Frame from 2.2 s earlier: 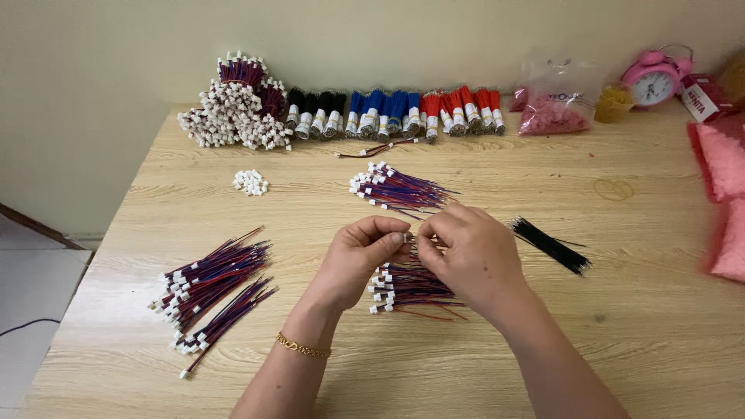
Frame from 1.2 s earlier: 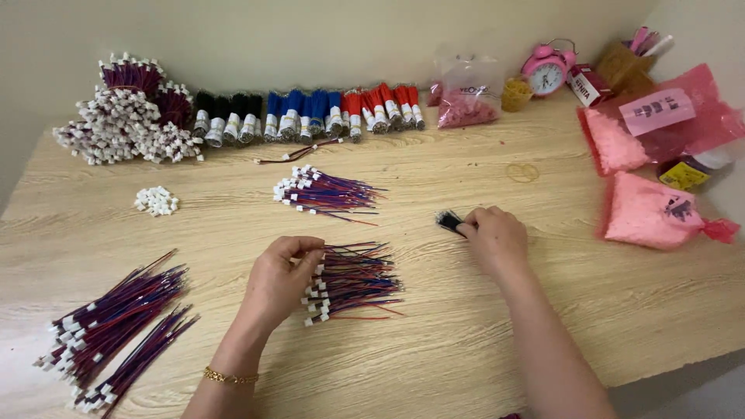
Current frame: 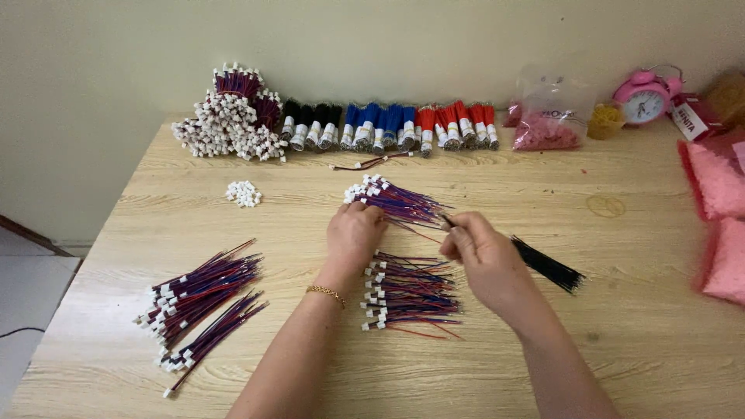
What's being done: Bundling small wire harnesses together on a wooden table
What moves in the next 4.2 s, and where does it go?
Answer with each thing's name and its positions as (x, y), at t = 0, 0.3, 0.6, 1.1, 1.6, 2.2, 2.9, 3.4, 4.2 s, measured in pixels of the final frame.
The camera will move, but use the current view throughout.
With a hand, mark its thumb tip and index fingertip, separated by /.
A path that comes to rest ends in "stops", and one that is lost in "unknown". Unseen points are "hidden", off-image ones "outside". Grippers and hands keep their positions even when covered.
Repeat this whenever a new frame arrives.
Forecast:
red and blue wire harness with white connector: (407, 228) (407, 227) (404, 233) (417, 249) (417, 255) (417, 258) (420, 259) (408, 260) hidden
red and blue wire harness with white connector: hidden hidden hidden hidden hidden hidden hidden (394, 219) (403, 237)
small bunch of black wires: (461, 235) (440, 240) (437, 242) (426, 253) (430, 251) (426, 255) (423, 256) (439, 241) (435, 246)
left hand: (385, 222)/(380, 217) (386, 223)/(382, 224) (383, 232)/(385, 225) (393, 248)/(393, 242) (385, 250)/(388, 238) (384, 252)/(386, 236) (393, 255)/(393, 241) (360, 233)/(361, 223) (386, 237)/(386, 228)
right hand: (455, 229)/(444, 228) (437, 238)/(426, 232) (430, 241)/(423, 244) (404, 259)/(405, 254) (412, 249)/(413, 245) (408, 256)/(411, 255) (406, 256)/(408, 257) (426, 238)/(423, 244) (423, 248)/(421, 246)

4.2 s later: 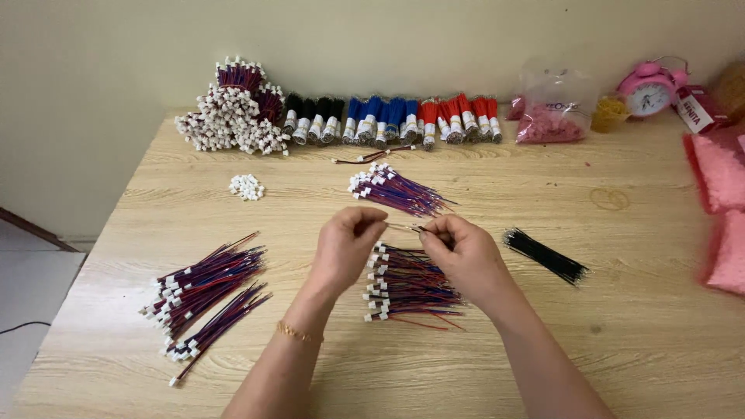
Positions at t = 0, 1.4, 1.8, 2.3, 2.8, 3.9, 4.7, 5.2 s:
red and blue wire harness with white connector: (405, 228) (426, 246) (426, 247) (413, 248) hidden hidden hidden hidden
red and blue wire harness with white connector: hidden hidden hidden hidden (396, 206) (418, 243) (427, 247) (423, 250)
small bunch of black wires: (436, 237) (436, 240) (432, 243) (432, 243) (442, 222) (438, 247) stops
left hand: (388, 229)/(388, 219) (391, 239)/(396, 232) (395, 238)/(400, 230) (369, 211)/(369, 201) (370, 200)/(369, 196) (398, 242)/(399, 238) (392, 243)/(396, 232) (388, 245)/(393, 237)
right hand: (425, 239)/(423, 237) (417, 236)/(421, 236) (412, 241)/(414, 242) (424, 244)/(418, 242) (433, 222)/(433, 224) (423, 243)/(414, 244) (411, 247)/(414, 245) (415, 250)/(415, 250)

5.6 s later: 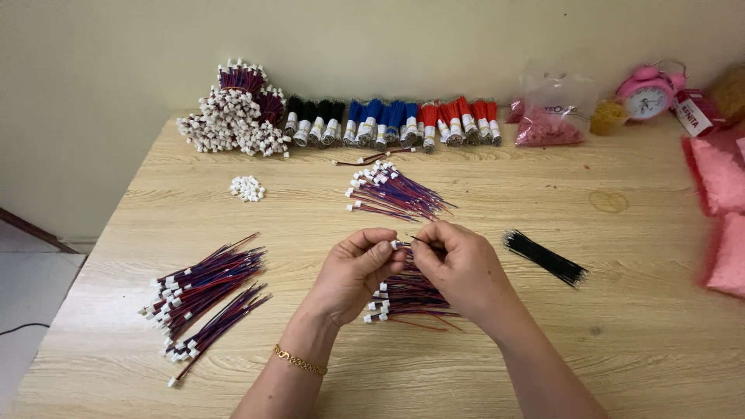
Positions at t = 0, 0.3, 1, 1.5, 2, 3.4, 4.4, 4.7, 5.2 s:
red and blue wire harness with white connector: (384, 212) (384, 212) (384, 212) (383, 211) (352, 201) (425, 247) (427, 249) stops
small bunch of black wires: hidden hidden hidden hidden hidden hidden (532, 248) (537, 250) (579, 214)
left hand: (387, 245)/(393, 238) (388, 246)/(394, 239) (398, 248)/(402, 243) (352, 210)/(350, 206) (334, 214)/(332, 204) (389, 244)/(390, 232) (397, 254)/(401, 242) (397, 252)/(401, 240) (391, 245)/(395, 231)
right hand: (417, 249)/(417, 250) (415, 251)/(418, 250) (411, 249)/(413, 250) (417, 242)/(413, 238) (421, 235)/(417, 230) (415, 244)/(417, 248) (520, 243)/(532, 229) (530, 246)/(535, 243) (579, 214)/(576, 211)

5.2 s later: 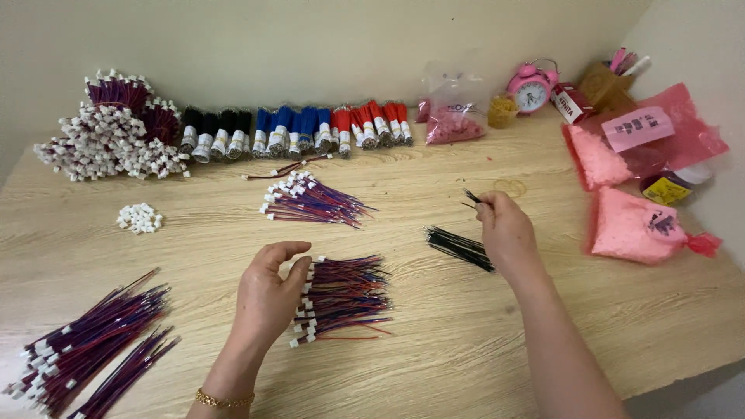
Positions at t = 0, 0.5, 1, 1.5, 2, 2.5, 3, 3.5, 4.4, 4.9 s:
red and blue wire harness with white connector: (300, 220) (307, 219) (308, 229) (352, 247) (343, 261) (347, 267) (351, 265) (337, 263) hidden hidden
red and blue wire harness with white connector: hidden hidden hidden hidden hidden hidden hidden (300, 215) (337, 255) (349, 259)
small bunch of black wires: (482, 206) (419, 218) (360, 243) (350, 258) (351, 259) (349, 261) (348, 261) (381, 224) (353, 252) (358, 256)
left hand: (307, 262)/(309, 247) (282, 228)/(275, 219) (280, 235)/(278, 228) (319, 260)/(320, 255) (313, 265)/(320, 253) (311, 271)/(320, 256) (323, 269)/(330, 258) (280, 236)/(278, 222) (317, 255)/(318, 245) (323, 264)/(327, 260)
right hand: (482, 206)/(480, 203) (414, 222)/(408, 211) (353, 245)/(349, 253) (342, 259)/(336, 265) (338, 266)/(342, 262) (337, 266)/(337, 262) (335, 267)/(340, 260) (369, 228)/(361, 228) (337, 256)/(332, 253) (338, 265)/(334, 262)

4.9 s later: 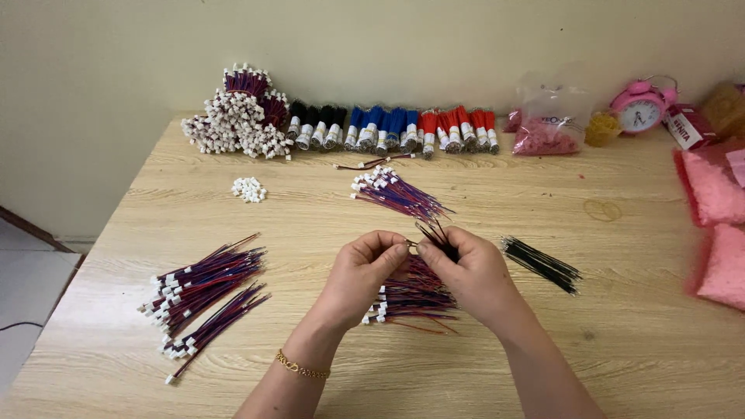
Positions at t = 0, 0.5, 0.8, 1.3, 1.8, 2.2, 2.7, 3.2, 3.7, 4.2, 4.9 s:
red and blue wire harness with white connector: hidden hidden hidden hidden hidden (385, 204) (387, 205) (394, 218) (430, 244) stops
small bunch of black wires: (443, 244) (442, 244) (440, 246) (435, 245) (431, 241) (429, 241) (452, 220) (438, 233) (446, 240) (438, 244) (436, 243)
left hand: (405, 249)/(408, 246) (397, 246)/(404, 242) (395, 247)/(403, 240) (398, 246)/(406, 241) (402, 246)/(409, 241) (401, 246)/(407, 241) (360, 202)/(353, 193) (370, 220)/(369, 210) (401, 239)/(405, 240) (395, 240)/(405, 234) (395, 242)/(403, 235)
right hand: (422, 250)/(418, 248) (422, 252)/(421, 248) (422, 250)/(420, 251) (420, 249)/(423, 250) (418, 245)/(420, 247) (419, 244)/(415, 246) (449, 219)/(443, 226) (429, 235)/(426, 231) (425, 242)/(422, 236) (423, 246)/(423, 244) (419, 243)/(420, 247)

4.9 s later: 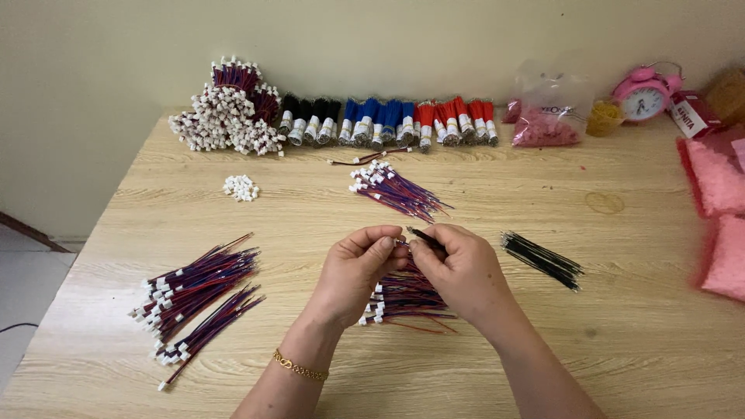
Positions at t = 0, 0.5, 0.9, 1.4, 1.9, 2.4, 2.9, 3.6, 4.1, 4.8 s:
red and blue wire harness with white connector: hidden hidden (383, 201) (387, 201) (404, 225) (423, 246) (411, 243) (415, 258) (420, 253) (424, 255)
small bunch of black wires: (432, 242) (433, 238) (431, 234) (443, 221) (439, 235) (439, 241) (434, 237) (432, 240) stops
left hand: (390, 241)/(399, 233) (395, 239)/(404, 232) (393, 239)/(399, 232) (359, 194)/(357, 190) (377, 218)/(380, 213) (397, 240)/(399, 235) (385, 238)/(387, 221) (387, 241)/(392, 226) (387, 244)/(393, 230) (390, 248)/(395, 236)
right hand: (414, 242)/(416, 246) (412, 240)/(411, 242) (423, 237)/(426, 246) (438, 221)/(434, 227) (430, 236)/(425, 230) (421, 245)/(419, 238) (418, 238)/(416, 235) (413, 238)/(419, 238) (411, 245)/(420, 242) (411, 247)/(414, 244)

